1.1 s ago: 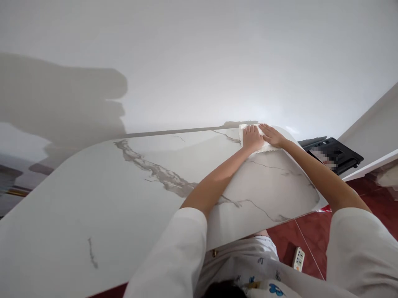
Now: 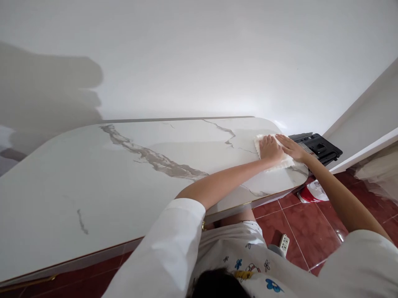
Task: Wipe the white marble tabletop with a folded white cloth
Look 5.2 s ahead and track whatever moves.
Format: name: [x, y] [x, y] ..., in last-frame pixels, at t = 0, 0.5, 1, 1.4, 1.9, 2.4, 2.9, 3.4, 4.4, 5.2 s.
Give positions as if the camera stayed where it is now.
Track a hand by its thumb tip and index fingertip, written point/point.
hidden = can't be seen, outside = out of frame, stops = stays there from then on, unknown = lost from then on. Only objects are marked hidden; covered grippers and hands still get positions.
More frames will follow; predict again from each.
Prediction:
folded white cloth: [274, 152] [261, 128] [253, 124] [264, 132] [272, 146] [263, 158] [252, 173] [62, 236] [94, 133] [53, 175]
left hand: [277, 145]/[274, 137] [263, 121]/[260, 117] [258, 116]/[255, 118] [266, 126]/[262, 121] [269, 141]/[268, 133] unknown
right hand: [279, 147]/[273, 136] [264, 122]/[260, 117] [258, 117]/[254, 117] [265, 127]/[261, 121] unknown

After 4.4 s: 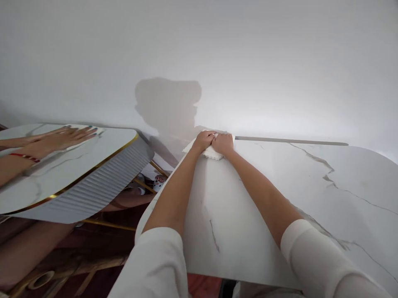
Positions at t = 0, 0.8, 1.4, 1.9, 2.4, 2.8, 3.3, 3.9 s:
folded white cloth: [211, 145] [195, 176] [184, 230] [228, 174] [230, 148] [231, 145] [215, 178] [212, 229]
left hand: [213, 136]/[219, 136] [194, 164]/[201, 153] [189, 213]/[198, 192] [223, 164]/[229, 155] [228, 139]/[232, 136] [230, 137]/[234, 139] [214, 165]/[218, 156] [212, 212]/[217, 190]
right hand: [215, 138]/[219, 139] [193, 170]/[202, 155] [189, 227]/[197, 197] [231, 168]/[232, 155] [233, 140]/[234, 138] [234, 139]/[235, 138] [215, 172]/[221, 157] [215, 226]/[220, 197]

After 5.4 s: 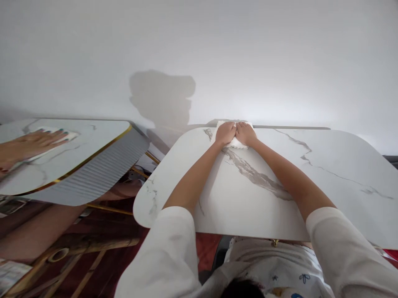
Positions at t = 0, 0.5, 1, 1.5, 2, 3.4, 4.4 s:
folded white cloth: [235, 135] [223, 180] [248, 191] [244, 141] [242, 133] [261, 172] [251, 133]
left hand: [233, 126]/[237, 129] [220, 168]/[225, 158] [247, 178]/[251, 166] [242, 129]/[246, 131] [241, 122]/[243, 128] [260, 162]/[265, 156] [251, 124]/[253, 128]
right hand: [236, 129]/[236, 125] [223, 174]/[226, 159] [253, 185]/[251, 168] [245, 134]/[244, 128] [244, 125]/[244, 127] [264, 166]/[262, 153] [255, 126]/[253, 127]

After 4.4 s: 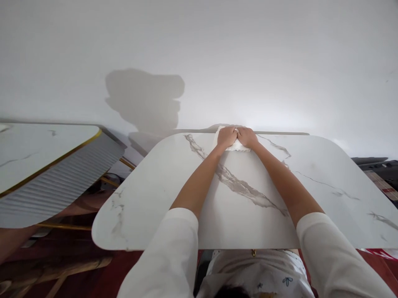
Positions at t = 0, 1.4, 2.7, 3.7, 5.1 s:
folded white cloth: [234, 139] [254, 174] [245, 152] [281, 191] [259, 146]
left hand: [234, 130]/[237, 134] [251, 164]/[257, 161] [243, 143]/[247, 143] [279, 182]/[278, 169] [259, 139]/[260, 136]
right hand: [238, 132]/[237, 132] [255, 168]/[252, 156] [248, 146]/[247, 137] [283, 184]/[277, 167] [263, 141]/[261, 134]

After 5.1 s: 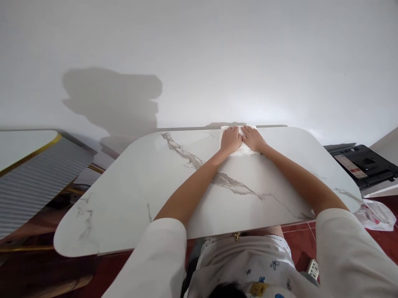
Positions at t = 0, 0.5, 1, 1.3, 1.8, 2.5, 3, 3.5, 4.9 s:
folded white cloth: [240, 140] [241, 197] [269, 173] [254, 142] [252, 132] [254, 147] [277, 198] [283, 160] [279, 166]
left hand: [238, 133]/[240, 129] [241, 185]/[242, 166] [267, 165]/[265, 150] [256, 132]/[253, 126] [252, 122]/[252, 128] [255, 140]/[253, 133] [279, 184]/[278, 167] [283, 151]/[279, 141] [281, 161]/[277, 148]
right hand: [243, 135]/[241, 128] [244, 188]/[240, 169] [271, 167]/[266, 154] [258, 136]/[256, 129] [254, 124]/[253, 128] [257, 142]/[255, 134] [282, 189]/[274, 170] [286, 153]/[281, 142] [283, 160]/[279, 148]

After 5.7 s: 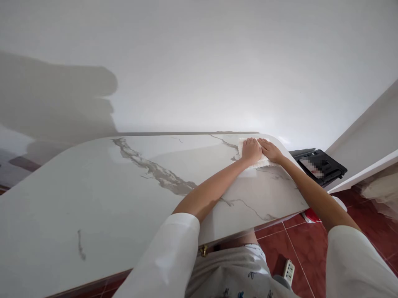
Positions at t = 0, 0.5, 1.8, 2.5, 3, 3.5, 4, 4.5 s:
folded white cloth: [256, 154] [247, 140] [285, 188] [264, 147] [257, 140] [271, 153] [277, 181] [200, 209]
left hand: [259, 146]/[255, 140] [249, 133]/[247, 136] [289, 178]/[280, 165] [268, 141]/[264, 136] [263, 134]/[259, 134] [275, 148]/[270, 140] [282, 177]/[277, 163] [203, 202]/[207, 179]
right hand: [260, 147]/[256, 140] [251, 133]/[248, 135] [289, 177]/[280, 164] [268, 142]/[263, 135] [263, 135]/[260, 131] [275, 148]/[270, 140] [282, 175]/[276, 162] [203, 202]/[204, 178]

